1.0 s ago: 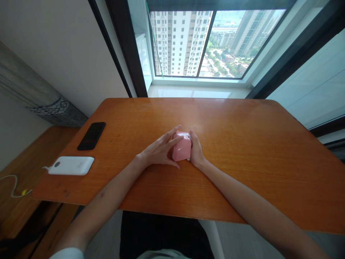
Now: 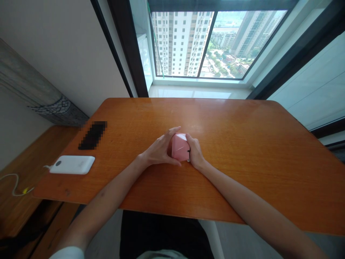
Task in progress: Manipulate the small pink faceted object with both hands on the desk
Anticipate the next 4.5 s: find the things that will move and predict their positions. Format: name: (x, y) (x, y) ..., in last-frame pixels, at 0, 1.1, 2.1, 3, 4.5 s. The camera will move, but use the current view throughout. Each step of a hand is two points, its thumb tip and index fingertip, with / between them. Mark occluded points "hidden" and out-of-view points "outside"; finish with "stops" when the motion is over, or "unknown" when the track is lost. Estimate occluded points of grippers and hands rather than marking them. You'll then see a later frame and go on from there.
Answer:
left hand: (181, 167)/(181, 130) (180, 168)/(181, 130) (182, 151)/(180, 132) (182, 165)/(183, 131) (182, 159)/(181, 132)
right hand: (187, 133)/(185, 150) (181, 137)/(184, 150) (178, 141)/(181, 152) (180, 139)/(183, 150) (177, 143)/(184, 153)

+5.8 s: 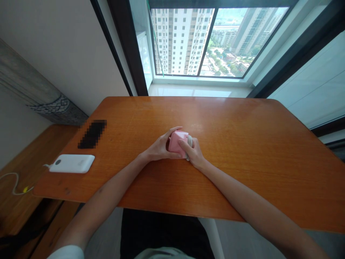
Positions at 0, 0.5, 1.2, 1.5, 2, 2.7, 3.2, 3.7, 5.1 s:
right hand: (177, 140)/(183, 149) (181, 135)/(182, 146) (183, 134)/(184, 146) (184, 134)/(183, 147) (182, 137)/(184, 150) (184, 133)/(184, 146) (183, 135)/(185, 147) (182, 139)/(182, 145) (184, 139)/(183, 142)

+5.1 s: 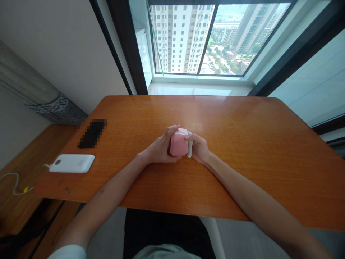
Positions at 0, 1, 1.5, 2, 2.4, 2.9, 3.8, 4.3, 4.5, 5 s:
left hand: (180, 158)/(180, 126) (184, 161)/(182, 130) (183, 157)/(181, 128) (182, 161)/(184, 133) (183, 163)/(184, 135) (184, 160)/(181, 131) (184, 164)/(185, 132) (183, 157)/(182, 130) (183, 160)/(180, 126) (182, 165)/(185, 132)
right hand: (185, 138)/(184, 141) (187, 135)/(182, 148) (186, 133)/(184, 149) (187, 130)/(181, 143) (188, 131)/(181, 145) (183, 136)/(182, 149) (186, 132)/(183, 146) (182, 135)/(182, 147) (182, 136)/(182, 147) (184, 133)/(182, 145)

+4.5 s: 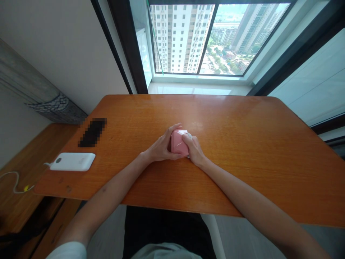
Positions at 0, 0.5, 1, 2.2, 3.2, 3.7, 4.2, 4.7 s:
left hand: (183, 159)/(180, 125) (183, 163)/(185, 130) (184, 155)/(181, 127) (184, 150)/(181, 127) (184, 160)/(182, 125) (183, 150)/(181, 127) (180, 163)/(182, 128) (183, 160)/(181, 126)

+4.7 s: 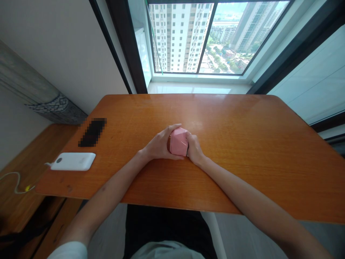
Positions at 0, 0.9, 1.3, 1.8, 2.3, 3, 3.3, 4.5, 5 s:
left hand: (183, 159)/(181, 125) (183, 159)/(182, 125) (183, 148)/(180, 128) (182, 161)/(181, 124) (183, 149)/(181, 128) (180, 162)/(182, 125) (182, 160)/(181, 127) (181, 155)/(181, 129) (181, 162)/(181, 125)

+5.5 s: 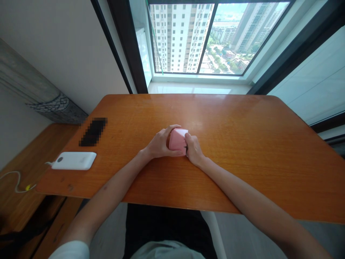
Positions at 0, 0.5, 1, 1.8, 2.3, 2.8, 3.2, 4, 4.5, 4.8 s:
left hand: (183, 154)/(181, 128) (182, 162)/(182, 125) (183, 149)/(182, 128) (183, 159)/(183, 127) (183, 157)/(181, 123) (184, 158)/(183, 126) (183, 152)/(181, 123) (181, 147)/(182, 128) (184, 161)/(183, 126) (183, 158)/(182, 128)

